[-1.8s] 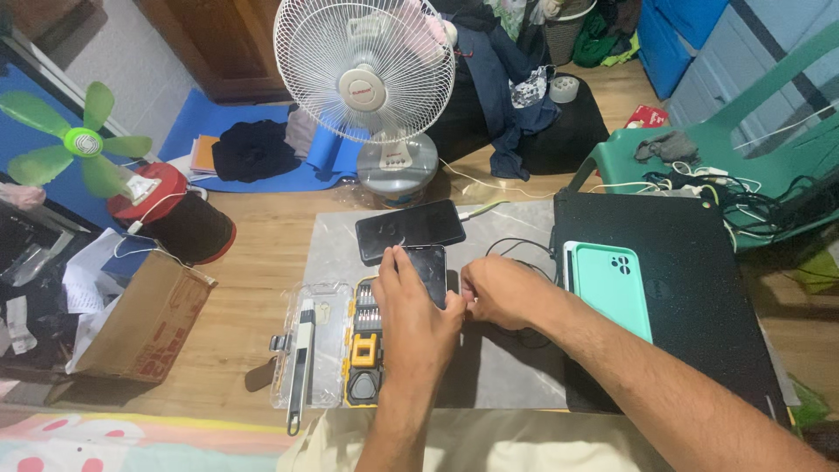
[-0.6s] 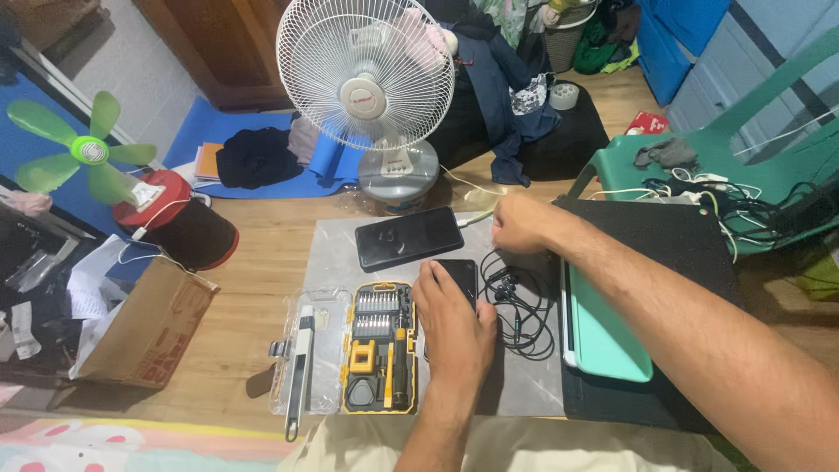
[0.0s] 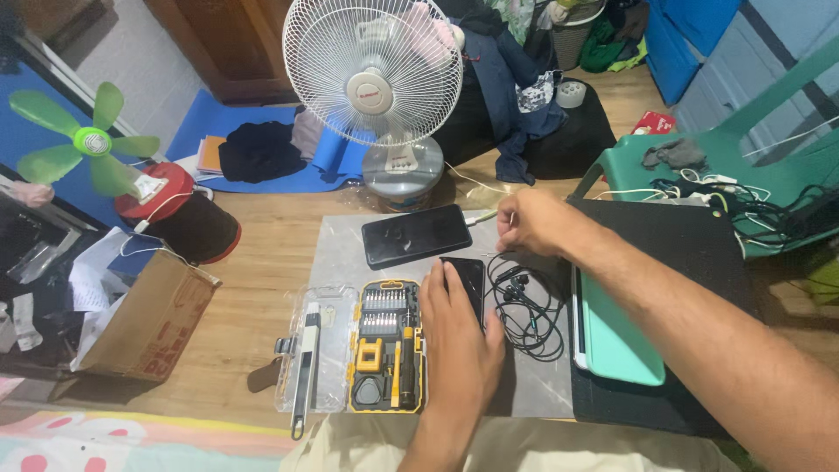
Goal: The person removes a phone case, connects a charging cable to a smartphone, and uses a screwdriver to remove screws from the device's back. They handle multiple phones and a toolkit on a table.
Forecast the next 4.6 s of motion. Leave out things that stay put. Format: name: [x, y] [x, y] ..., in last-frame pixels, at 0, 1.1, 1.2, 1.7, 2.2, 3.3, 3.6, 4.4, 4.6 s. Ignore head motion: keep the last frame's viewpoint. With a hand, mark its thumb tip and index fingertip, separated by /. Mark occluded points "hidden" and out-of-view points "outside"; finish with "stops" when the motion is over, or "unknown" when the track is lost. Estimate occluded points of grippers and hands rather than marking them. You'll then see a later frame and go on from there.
black smartphone with exposed back: [464, 299] [453, 307] [451, 307] [440, 312] stops
black and yellow screwdriver: [408, 364] [408, 364] [408, 364] [408, 364] [408, 364] [402, 347] [407, 353] [468, 331] [490, 323]
left hand: [489, 312]/[447, 266] [483, 347]/[455, 299] [481, 347]/[454, 299] [450, 350]/[423, 305] [347, 358]/[336, 332] [407, 371]/[387, 353] [414, 370]/[393, 363] [378, 305]/[372, 292] [375, 307]/[369, 297]
right hand: [499, 247]/[510, 238] [493, 238]/[506, 238] [493, 238]/[503, 237] [485, 244]/[490, 238] [434, 369]/[439, 349] [438, 367]/[439, 344] [427, 374]/[411, 331] [448, 336]/[452, 312] [469, 325]/[471, 302]

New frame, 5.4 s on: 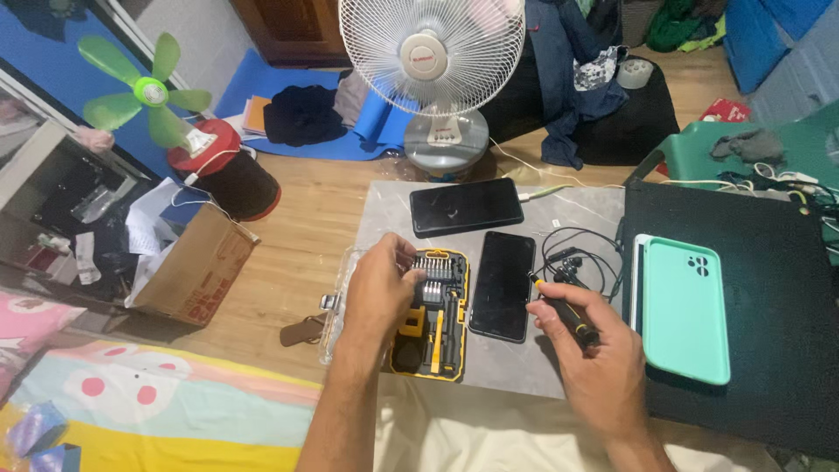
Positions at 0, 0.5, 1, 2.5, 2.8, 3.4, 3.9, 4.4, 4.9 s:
black smartphone with exposed back: [502, 286] [502, 286] [502, 286] [517, 285] [540, 290] [526, 295] [523, 302] [521, 305] [516, 312]
black and yellow screwdriver: [565, 311] [549, 307] [551, 291] [577, 293] [586, 289] [584, 282] [560, 286] [549, 299] [548, 302]
left hand: [422, 273]/[409, 258] [420, 280]/[412, 267] [430, 291]/[416, 272] [537, 323]/[498, 270] [563, 328]/[521, 279] [544, 321]/[493, 273] [514, 298]/[516, 278] [497, 302]/[498, 273] [504, 334]/[490, 295]
right hand: [543, 313]/[544, 289] [528, 312]/[527, 288] [528, 293]/[528, 271] [552, 293]/[553, 271] [560, 288]/[563, 265] [565, 283]/[563, 262] [544, 293]/[541, 268] [532, 304]/[531, 281] [532, 303]/[529, 282]

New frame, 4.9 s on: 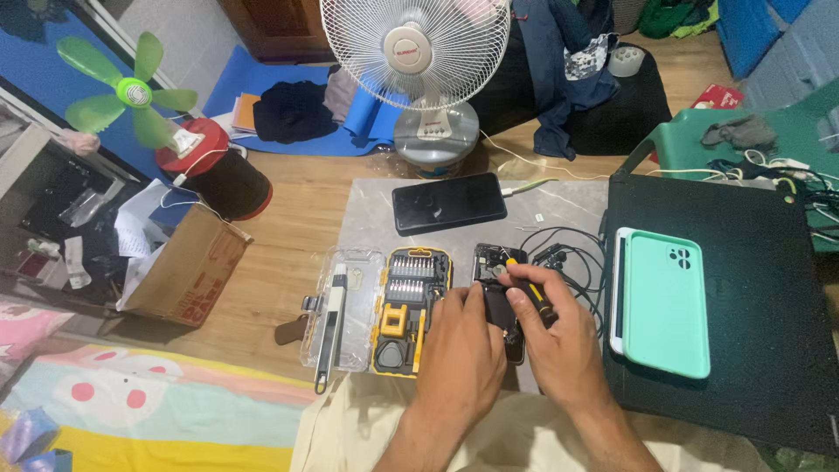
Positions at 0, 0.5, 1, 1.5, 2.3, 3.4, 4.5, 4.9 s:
black and yellow screwdriver: [530, 291] [538, 291] [522, 292] [515, 290] [500, 278] [496, 275] [492, 282] [492, 284]
left hand: [488, 324]/[474, 286] [489, 350]/[466, 285] [403, 301]/[398, 284] [414, 296]/[386, 286] [417, 297]/[389, 287] [414, 305]/[404, 286] [404, 301]/[399, 288] [403, 301]/[395, 288]
right hand: [514, 292]/[512, 271] [521, 297]/[516, 274] [500, 300]/[500, 278] [496, 299]/[495, 278] [482, 286]/[481, 267] [477, 283]/[476, 265] [474, 291]/[474, 274] [475, 294]/[473, 276]

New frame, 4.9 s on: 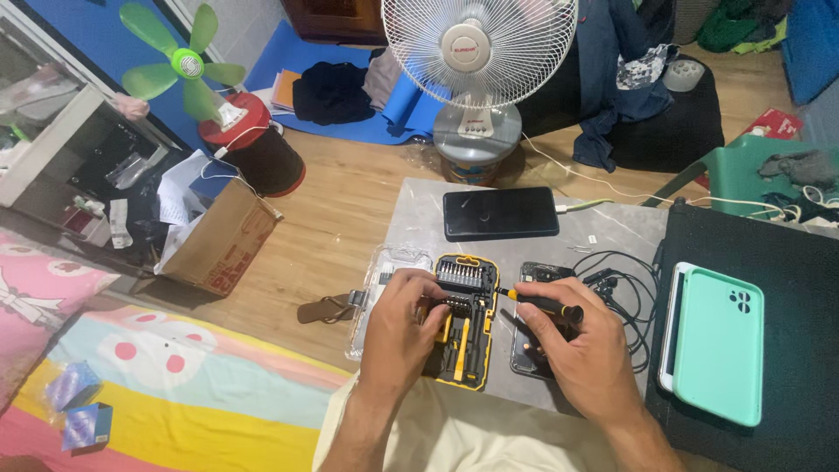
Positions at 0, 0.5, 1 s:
black and yellow screwdriver: [543, 303] [619, 290] [635, 291]
right hand: [525, 311]/[522, 292] [598, 289]/[597, 283] [610, 290]/[611, 284]

